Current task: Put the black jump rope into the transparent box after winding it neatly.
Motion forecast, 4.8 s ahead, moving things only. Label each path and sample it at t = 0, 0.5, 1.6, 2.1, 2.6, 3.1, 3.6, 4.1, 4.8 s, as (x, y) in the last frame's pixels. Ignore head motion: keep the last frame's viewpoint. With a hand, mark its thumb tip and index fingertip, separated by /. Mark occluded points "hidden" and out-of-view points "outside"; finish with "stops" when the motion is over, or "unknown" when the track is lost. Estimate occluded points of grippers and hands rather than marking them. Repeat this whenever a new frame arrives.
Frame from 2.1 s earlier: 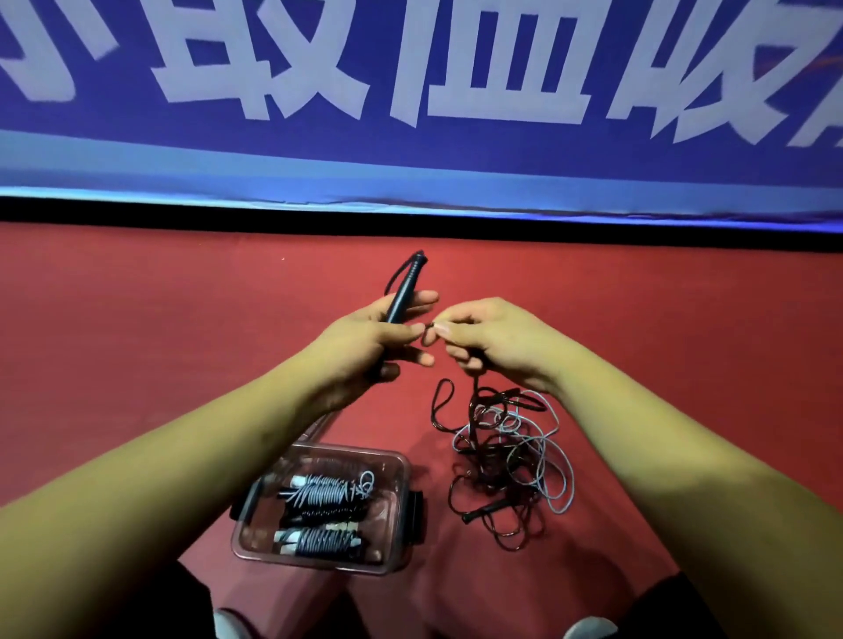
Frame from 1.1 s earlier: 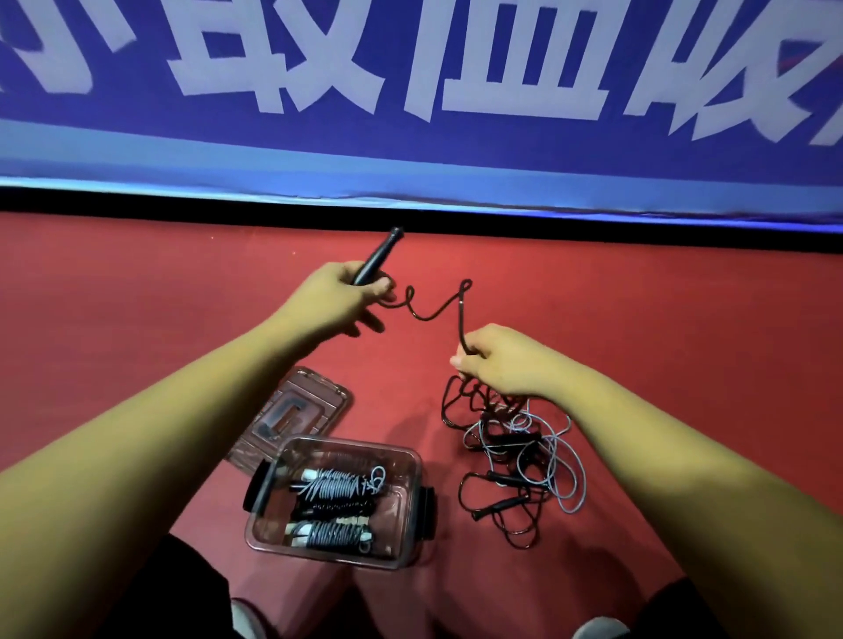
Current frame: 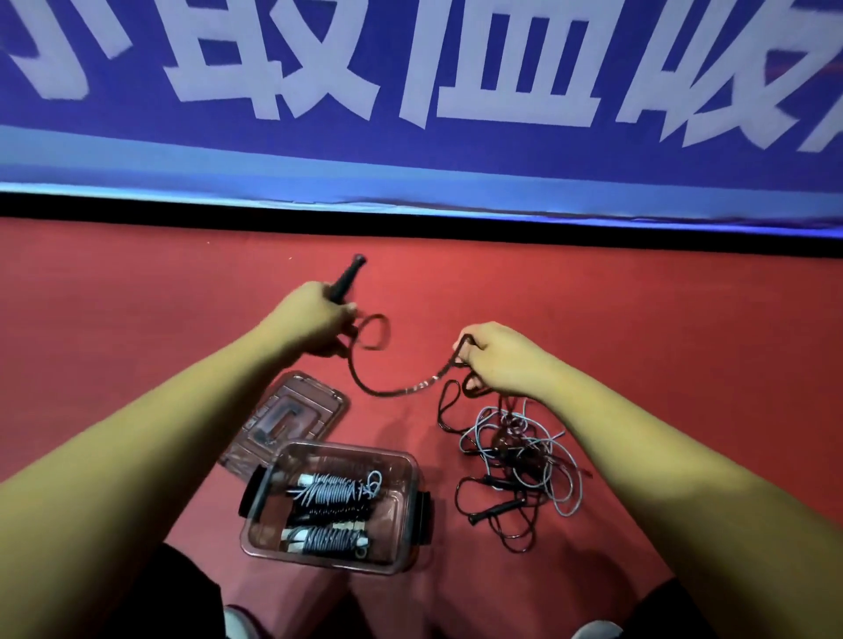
black jump rope: (415, 387) (432, 332) (405, 316) (429, 351) (420, 319) (434, 362) (424, 343) (416, 348) (383, 354)
left hand: (349, 309)/(348, 319) (397, 299)/(393, 305) (344, 264)/(345, 272) (430, 324)/(429, 334) (355, 266)/(355, 273) (430, 330)/(418, 347) (363, 269)/(358, 278) (417, 318)/(415, 329) (322, 257)/(323, 264)
right hand: (461, 344)/(460, 364) (457, 358)/(449, 375) (485, 400)/(485, 404) (443, 335)/(442, 351) (496, 383)/(506, 391) (438, 336)/(439, 346) (495, 384)/(504, 385) (434, 350)/(439, 364) (497, 345)/(510, 364)

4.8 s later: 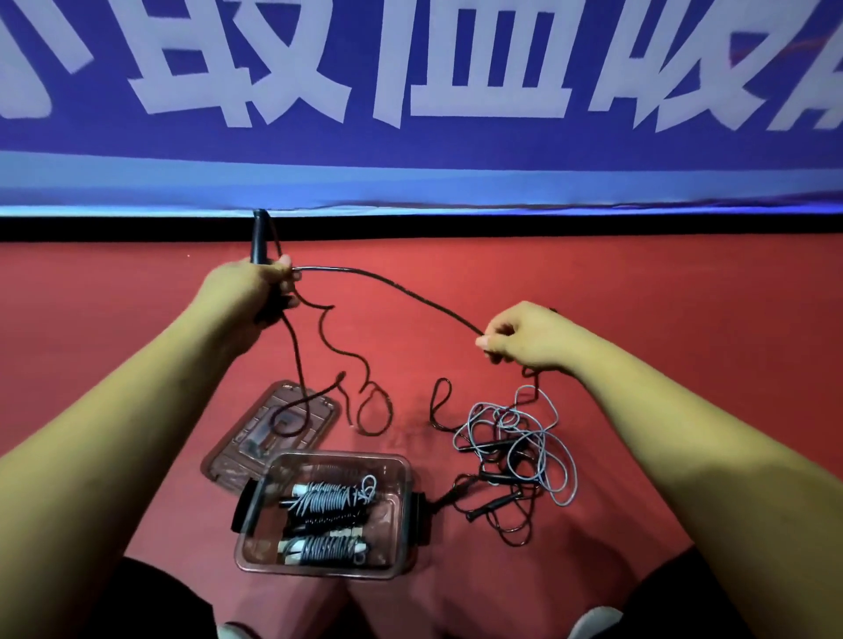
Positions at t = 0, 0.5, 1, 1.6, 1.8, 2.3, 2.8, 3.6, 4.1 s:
black jump rope: (362, 358) (412, 352) (406, 339) (342, 351) (382, 343) (361, 381) (412, 356) (372, 317) (353, 320)
left hand: (294, 264)/(294, 271) (396, 293)/(387, 310) (392, 300)/(403, 304) (294, 255)/(304, 274) (370, 289)/(376, 302) (268, 241)/(273, 261) (385, 285)/(400, 290) (351, 292)/(365, 275) (345, 271)/(348, 281)
right hand: (477, 341)/(490, 359) (438, 284)/(445, 322) (427, 296)/(449, 336) (458, 333)/(456, 346) (432, 329)/(430, 343) (453, 346)/(464, 367) (431, 300)/(438, 324) (450, 335)/(444, 350) (440, 331)/(434, 350)

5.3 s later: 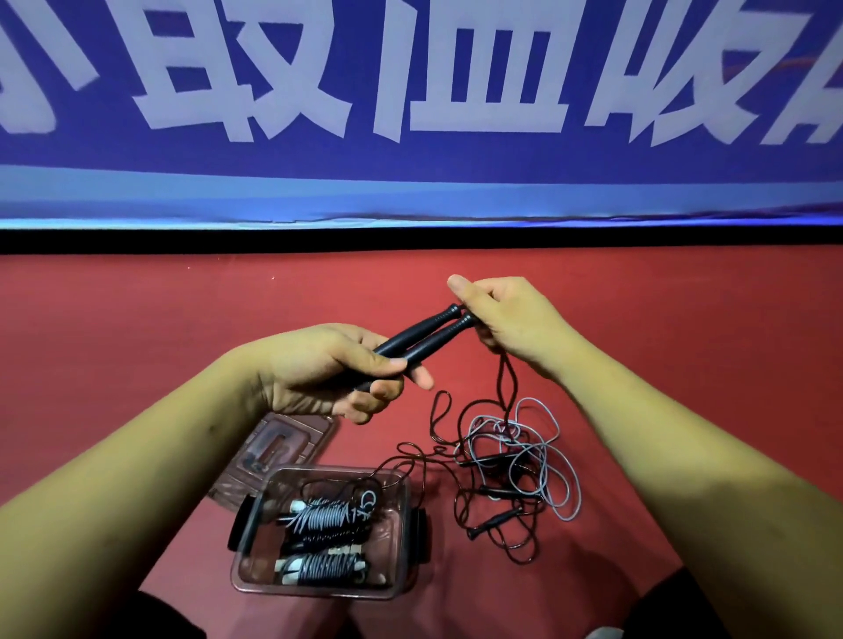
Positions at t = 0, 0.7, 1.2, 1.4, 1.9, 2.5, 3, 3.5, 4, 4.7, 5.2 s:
black jump rope: (421, 340) (382, 259) (348, 302) (345, 299) (298, 318) (375, 348) (406, 381) (420, 412) (353, 290) (403, 388) (448, 404)
left hand: (410, 377)/(432, 391) (347, 259)/(353, 276) (326, 262)/(358, 263) (334, 259)/(367, 266) (266, 249)/(280, 269) (372, 352)/(354, 368) (395, 425)/(374, 412) (413, 443)/(397, 429) (344, 316)/(336, 316) (392, 418)/(368, 394) (444, 436)/(430, 428)
right hand: (447, 272)/(481, 314) (442, 308)/(428, 330) (382, 342)/(371, 375) (376, 352)/(369, 386) (395, 379)/(395, 390) (459, 325)/(463, 328) (473, 320)/(478, 324) (470, 313)/(473, 316) (394, 358)/(403, 381) (414, 345)/(425, 362) (440, 320)/(447, 331)

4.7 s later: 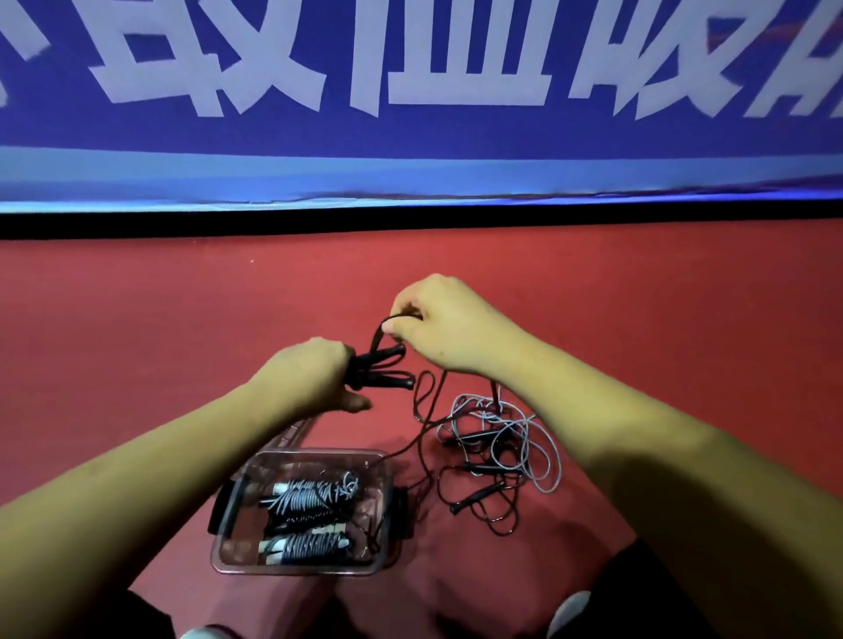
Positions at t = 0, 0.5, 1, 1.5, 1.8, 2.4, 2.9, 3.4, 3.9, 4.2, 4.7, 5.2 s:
black jump rope: (375, 368) (418, 382) (368, 306) (351, 321) (383, 369) (392, 344) (329, 276) (342, 319) (400, 378) (402, 337) (320, 282) (359, 325)
left hand: (367, 399)/(342, 375) (413, 414)/(400, 406) (371, 341)/(370, 323) (331, 337)/(333, 323) (394, 402)/(357, 379) (388, 374)/(393, 320) (334, 303)/(313, 291) (327, 336)/(325, 319) (396, 400)/(368, 389) (398, 362)/(397, 324) (315, 304)/(296, 284) (323, 346)/(341, 327)
right hand: (382, 322)/(394, 340) (410, 297)/(418, 308) (378, 343)/(381, 365) (363, 364)/(389, 374) (380, 346)/(385, 346) (396, 335)/(390, 344) (355, 338)/(364, 347) (355, 351)/(378, 360) (385, 354)/(395, 345) (410, 324)/(402, 329) (356, 331)/(349, 355) (386, 308)/(385, 323)

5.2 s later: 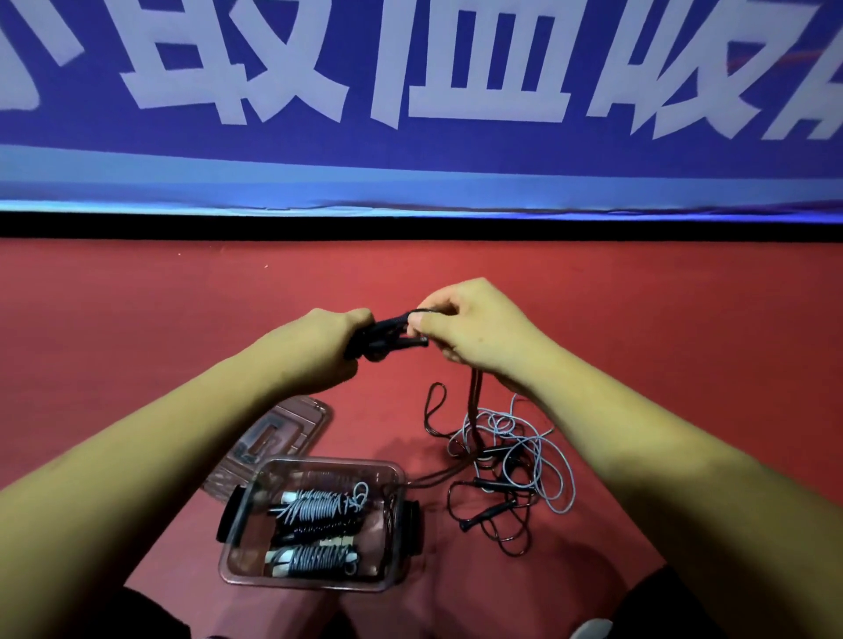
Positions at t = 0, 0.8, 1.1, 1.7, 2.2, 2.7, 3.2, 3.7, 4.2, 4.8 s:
black jump rope: (385, 336) (433, 352) (381, 285) (356, 271) (370, 277) (421, 394) (415, 316) (354, 291) (368, 344) (432, 410)
left hand: (346, 355)/(364, 337) (421, 362)/(411, 364) (376, 276)/(381, 290) (359, 290)/(338, 264) (351, 290)/(345, 275) (431, 413)/(401, 399) (428, 344)/(433, 292) (364, 315)/(341, 287) (355, 365)/(349, 338) (449, 426)/(415, 427)
right hand: (413, 320)/(412, 335) (436, 346)/(426, 352) (410, 303)/(406, 332) (405, 312)/(394, 327) (394, 316)/(406, 349) (413, 345)/(424, 343) (436, 340)/(422, 340) (398, 335)/(387, 362) (409, 340)/(423, 361) (432, 325)/(442, 334)

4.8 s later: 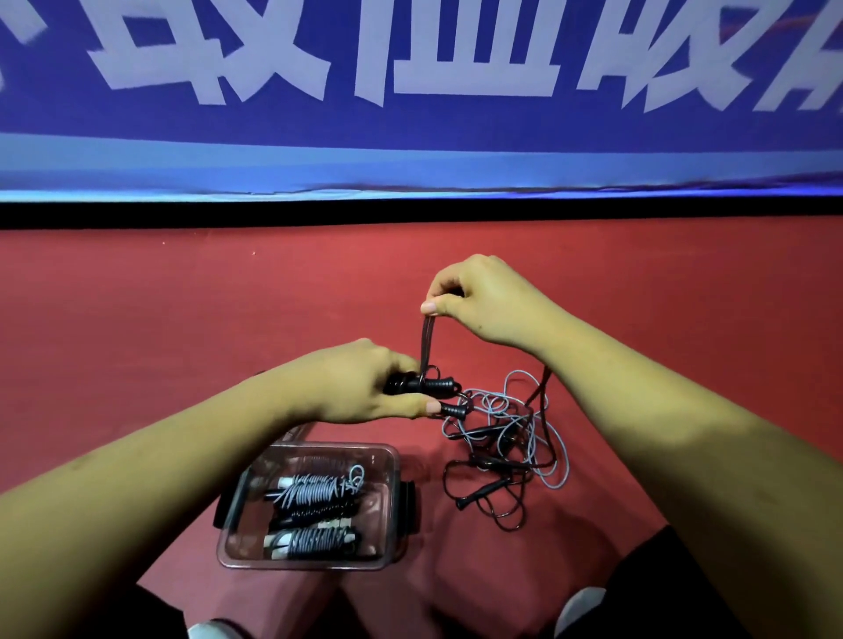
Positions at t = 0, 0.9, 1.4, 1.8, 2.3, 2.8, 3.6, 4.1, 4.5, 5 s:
black jump rope: (421, 389) (342, 253) (354, 289) (387, 346) (417, 356) (362, 271) (376, 352) (370, 322) (351, 308) (353, 296)
left hand: (439, 404)/(405, 406) (362, 261)/(347, 246) (361, 306)/(347, 278) (412, 373)/(363, 358) (432, 375)/(407, 372) (372, 262)/(379, 268) (373, 383)/(361, 362) (396, 267)/(420, 324) (386, 264)/(387, 277) (366, 318)/(361, 294)
right hand: (419, 303)/(430, 312) (394, 289)/(396, 305) (391, 311)/(396, 294) (399, 335)/(401, 333) (409, 324)/(416, 320) (412, 300)/(403, 318) (388, 319)/(404, 323) (407, 305)/(410, 324) (410, 287)/(420, 318) (395, 315)/(415, 324)

